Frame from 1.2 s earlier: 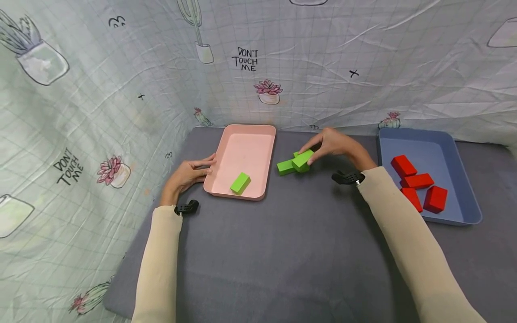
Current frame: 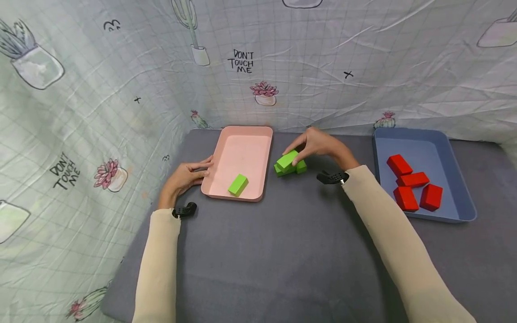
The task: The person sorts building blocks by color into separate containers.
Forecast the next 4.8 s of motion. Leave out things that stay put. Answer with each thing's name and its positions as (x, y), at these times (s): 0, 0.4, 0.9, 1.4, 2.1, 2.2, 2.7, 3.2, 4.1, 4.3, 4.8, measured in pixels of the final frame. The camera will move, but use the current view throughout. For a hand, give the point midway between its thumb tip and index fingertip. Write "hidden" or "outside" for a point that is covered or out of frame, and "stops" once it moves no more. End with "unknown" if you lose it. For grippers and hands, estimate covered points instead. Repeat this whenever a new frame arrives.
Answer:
green rectangular block: (288, 161) (283, 162) (278, 163) (273, 163) (267, 164) (266, 165) (263, 162) (257, 161) (251, 159) (249, 160) (252, 169)
right hand: (288, 160) (283, 162) (278, 162) (272, 162) (265, 162) (265, 163) (260, 163) (254, 162) (248, 159) stops

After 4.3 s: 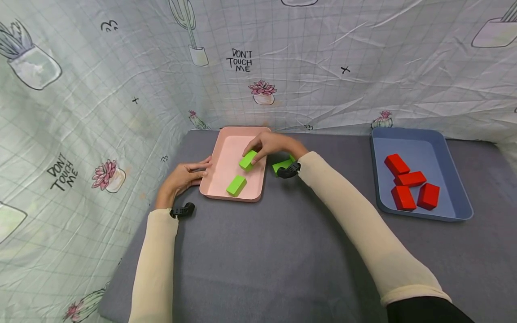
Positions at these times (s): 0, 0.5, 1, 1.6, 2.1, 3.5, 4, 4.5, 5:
green rectangular block: (292, 158) (292, 158) (292, 158) (292, 158) (299, 163) (304, 170) (308, 166) stops
right hand: (247, 160) (246, 161) (258, 154) (286, 155) (294, 157) (302, 171) stops

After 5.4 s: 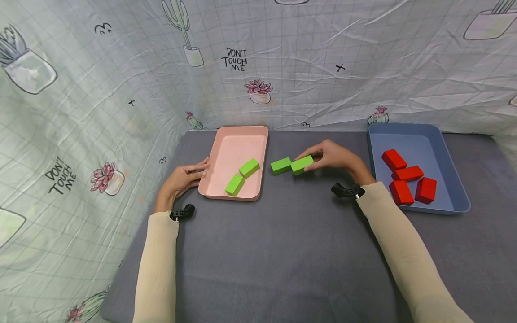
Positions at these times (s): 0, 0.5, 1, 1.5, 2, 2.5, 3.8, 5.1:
green rectangular block: (302, 164) (301, 163) (300, 162) (298, 162) (296, 160) (295, 160) (287, 157) (275, 163)
right hand: (301, 165) (300, 164) (298, 163) (296, 162) (294, 160) (293, 160) (285, 159) (274, 164)

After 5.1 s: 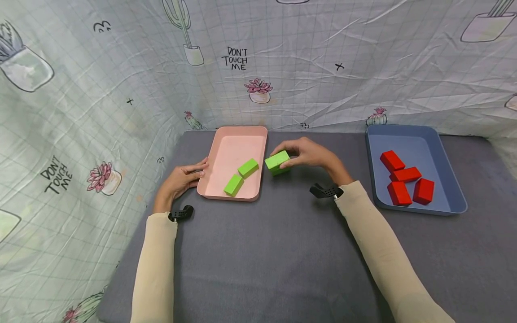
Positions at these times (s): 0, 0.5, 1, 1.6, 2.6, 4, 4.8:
green rectangular block: (277, 161) (275, 162) (274, 162) (269, 165) (258, 167) (246, 165) (241, 164)
right hand: (275, 162) (274, 163) (273, 164) (268, 165) (257, 168) (245, 165) (240, 164)

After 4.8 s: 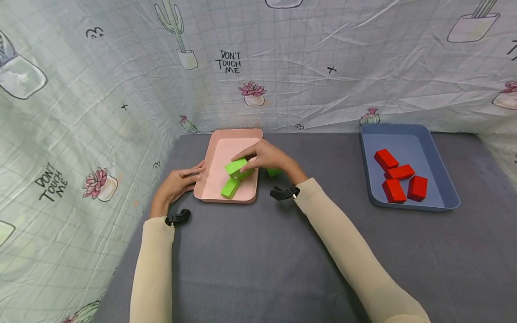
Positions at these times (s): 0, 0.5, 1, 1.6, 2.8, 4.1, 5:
green rectangular block: (236, 167) (226, 170) (221, 172) (219, 174) (218, 178) stops
right hand: (235, 167) (225, 169) (220, 171) (218, 172) (215, 177) (238, 160) (259, 153)

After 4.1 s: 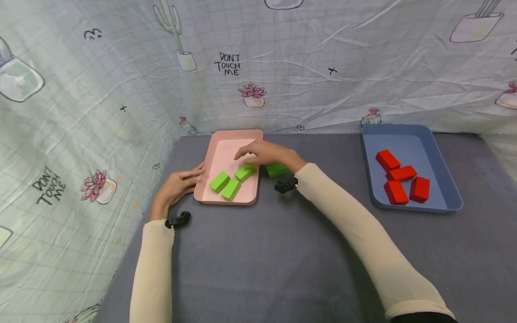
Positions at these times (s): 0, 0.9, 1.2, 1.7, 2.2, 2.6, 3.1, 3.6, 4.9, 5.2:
green rectangular block: (276, 170) (276, 170) (276, 170) (279, 171) (277, 171) (278, 171) (278, 170) (280, 169) (280, 160) (277, 158)
right hand: (237, 162) (258, 155) (267, 160) (271, 168) (273, 168) (273, 169) (273, 170) (275, 169) (274, 162) (273, 163)

